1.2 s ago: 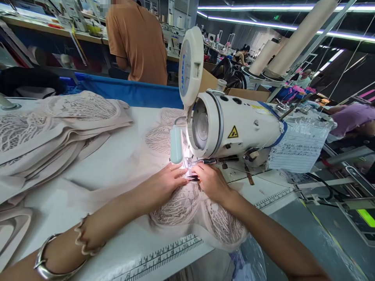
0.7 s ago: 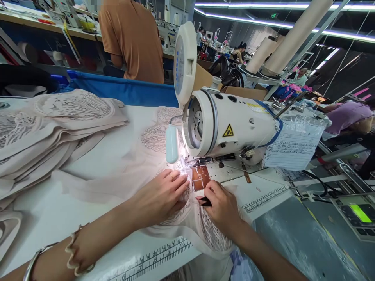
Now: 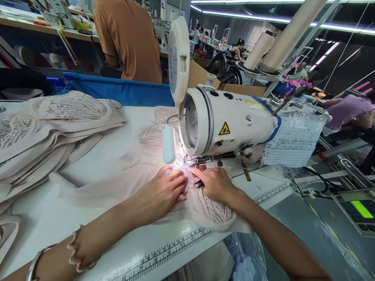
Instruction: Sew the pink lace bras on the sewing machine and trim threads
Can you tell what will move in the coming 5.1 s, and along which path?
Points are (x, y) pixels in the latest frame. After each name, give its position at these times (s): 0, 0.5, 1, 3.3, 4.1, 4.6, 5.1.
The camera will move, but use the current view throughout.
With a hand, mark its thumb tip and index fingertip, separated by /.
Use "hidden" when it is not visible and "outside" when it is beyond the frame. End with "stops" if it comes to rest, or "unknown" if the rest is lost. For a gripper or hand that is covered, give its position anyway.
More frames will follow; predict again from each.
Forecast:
pink lace bra: (190, 197) (189, 193) (189, 189) (194, 177) stops
pink lace bra: (154, 136) (154, 136) (154, 136) hidden (80, 126) (92, 191) outside
red and black thread snips: (198, 184) (200, 183) (200, 181) hidden (140, 155) (151, 194) outside
left hand: (186, 192)/(184, 191) (189, 201)/(184, 185) (188, 197)/(185, 181) unknown
right hand: (204, 183)/(188, 170) (204, 178)/(189, 174) (202, 174)/(189, 174) (163, 220)/(165, 235) (145, 137)/(143, 146) (143, 159)/(136, 192) outside

